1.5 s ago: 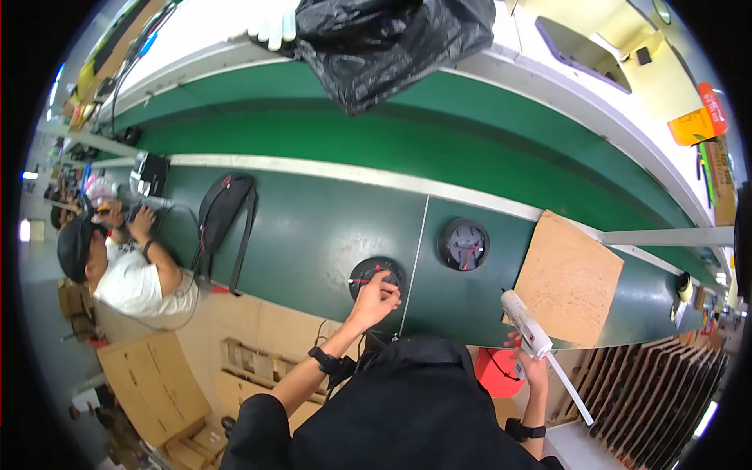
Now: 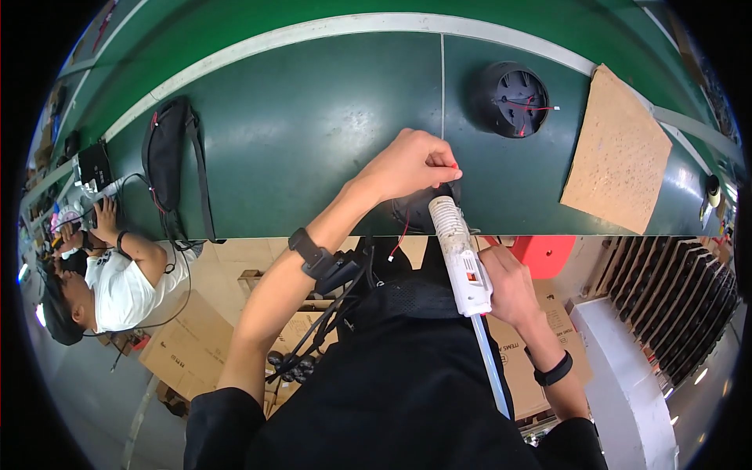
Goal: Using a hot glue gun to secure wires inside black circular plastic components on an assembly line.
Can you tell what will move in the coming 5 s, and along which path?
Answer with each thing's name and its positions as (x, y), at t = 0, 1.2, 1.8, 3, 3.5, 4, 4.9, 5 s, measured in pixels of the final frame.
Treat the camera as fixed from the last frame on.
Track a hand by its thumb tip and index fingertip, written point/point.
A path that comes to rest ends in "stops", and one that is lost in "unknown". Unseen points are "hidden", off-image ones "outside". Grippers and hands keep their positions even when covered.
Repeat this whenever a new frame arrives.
white hot glue gun: (462, 261) (472, 257) (457, 266) (460, 260) (567, 251) (616, 143) hidden hidden
round black component with red wires: (425, 200) (425, 200) (425, 200) (425, 200) (419, 191) (365, 231) (385, 373) (382, 371)
round black component with red wires: (512, 100) (512, 100) (512, 100) (512, 100) (512, 100) (512, 100) (389, 306) (387, 309)
left hand: (457, 176)/(450, 175) (409, 206)/(395, 203) (429, 177)/(431, 176) (386, 240)/(388, 234) (418, 228)/(408, 157) (392, 252)/(331, 219) (405, 351)/(395, 361) (397, 350)/(389, 361)
right hand: (474, 281)/(481, 264) (476, 283)/(486, 262) (474, 277)/(477, 263) (474, 276)/(477, 260) (555, 278)/(556, 260) (582, 143)/(611, 127) (430, 237)/(415, 184) (416, 266)/(394, 229)

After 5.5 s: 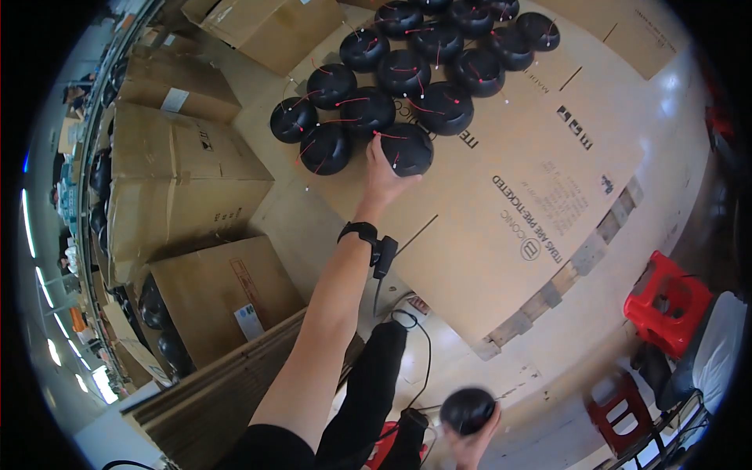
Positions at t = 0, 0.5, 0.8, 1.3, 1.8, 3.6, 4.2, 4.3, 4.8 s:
round black component with red wires: (468, 411) (378, 223) (384, 208) (371, 214) (352, 181) hidden hidden hidden hidden
left hand: (418, 181)/(378, 135) (356, 212)/(368, 219) (365, 205)/(354, 198) (358, 226)/(344, 216) (381, 272)/(377, 266) outside outside outside outside
right hand: (448, 422)/(500, 403) (375, 281)/(413, 257) (412, 202)/(426, 197) (395, 224)/(403, 220) (452, 378)/(451, 370) outside outside outside outside

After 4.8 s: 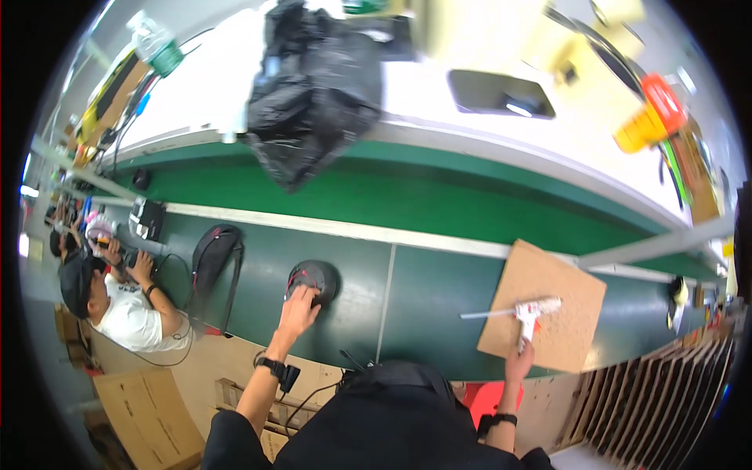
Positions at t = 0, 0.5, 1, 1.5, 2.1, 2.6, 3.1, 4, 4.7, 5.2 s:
white hot glue gun: (533, 314) (532, 310) (516, 338) (416, 366) (401, 361) (404, 361) (413, 364) (400, 365) (403, 364) (405, 361)
round black component with red wires: (313, 283) (387, 322) (390, 328) stops
left hand: (317, 308)/(316, 295) (381, 324)/(387, 312) (380, 332)/(373, 324) (402, 308)/(401, 306) (402, 311)/(402, 309) (382, 332)/(386, 328) (381, 353)/(384, 349) (394, 314)/(395, 313) (363, 339)/(364, 338) (366, 334)/(366, 332)
right hand: (514, 349)/(522, 338) (518, 332)/(541, 318) (503, 355)/(506, 344) (422, 388)/(429, 372) (409, 381)/(419, 374) (413, 380)/(422, 375) (424, 384)/(429, 375) (419, 379)/(426, 372) (421, 378)/(427, 371) (426, 380)/(432, 372)

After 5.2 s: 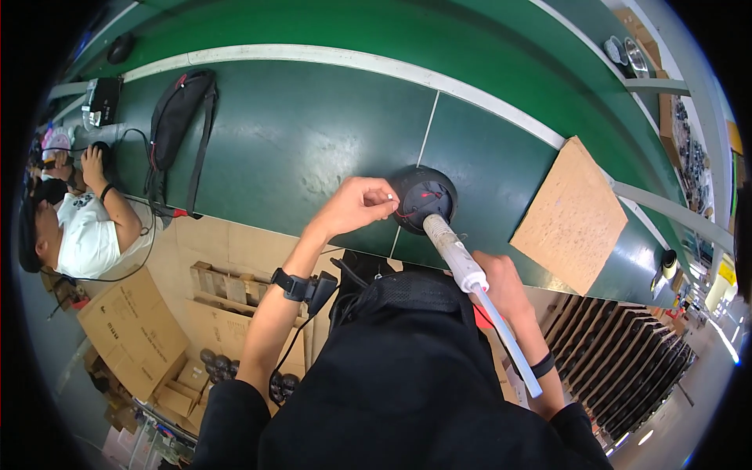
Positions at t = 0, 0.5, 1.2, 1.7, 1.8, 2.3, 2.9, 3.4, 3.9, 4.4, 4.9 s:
white hot glue gun: (456, 255) (532, 255) (559, 241) (555, 231) (559, 234) hidden hidden hidden (549, 250) (511, 271) (448, 276)
round black component with red wires: (423, 199) (423, 199) (499, 167) stops
round black component with red wires: hidden hidden hidden (153, 32) (153, 32) (153, 32) (169, 21) (264, 58) (409, 202) (433, 224) (429, 226)
left hand: (394, 207)/(394, 205) (390, 209)/(391, 187) (348, 220)/(315, 171) (326, 208)/(297, 180) (314, 183)/(299, 169) (220, 34)/(211, 29) (203, 39)/(191, 27) (283, 82)/(286, 68) (421, 226)/(427, 214) (409, 226)/(419, 196) (450, 206)/(446, 202)
right hand: (467, 279)/(476, 270) (519, 280)/(519, 263) (551, 255)/(550, 255) (550, 247)/(547, 236) (548, 250)/(546, 242) (534, 250)/(533, 253) (476, 142)/(476, 142) (460, 93)/(461, 89) (527, 249)/(530, 241) (502, 297)/(504, 284) (459, 301)/(466, 281)

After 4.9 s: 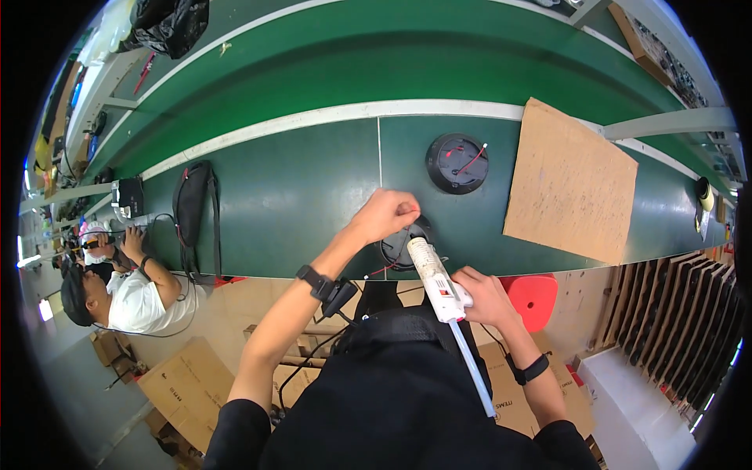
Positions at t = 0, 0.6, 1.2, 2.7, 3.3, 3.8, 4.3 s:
white hot glue gun: (437, 282) (424, 279) (430, 277) (444, 283) (451, 279) (534, 250) (565, 176)
round black component with red wires: (405, 242) (405, 242) (405, 242) (405, 242) (405, 242) (404, 239) (388, 241)
left hand: (415, 215)/(413, 213) (419, 213)/(419, 212) (384, 252)/(391, 247) (387, 239)/(389, 233) (369, 271)/(373, 268) (388, 267)/(381, 217) (408, 270)/(359, 232)
right hand: (456, 305)/(456, 283) (451, 303)/(445, 280) (454, 302)/(448, 279) (460, 308)/(459, 289) (466, 305)/(459, 285) (533, 288)/(525, 270) (559, 204)/(575, 178)

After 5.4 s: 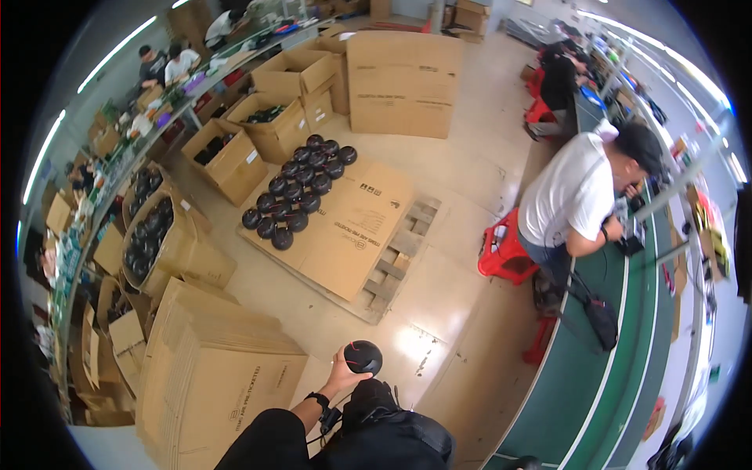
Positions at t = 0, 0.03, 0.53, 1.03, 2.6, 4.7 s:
round black component with red wires: (524, 464) (523, 457) (465, 281) (435, 221) (375, 163) hidden
round black component with red wires: (362, 358) (363, 355) (365, 287) (366, 212) (361, 193) hidden
left hand: (372, 378)/(348, 346) (372, 374)/(348, 343) (374, 302)/(347, 279) (372, 215)/(350, 214) unknown
right hand: outside (521, 463)/(535, 461) (458, 299)/(482, 275) (433, 239)/(444, 220) (381, 160)/(388, 157) (484, 383)/(482, 384)

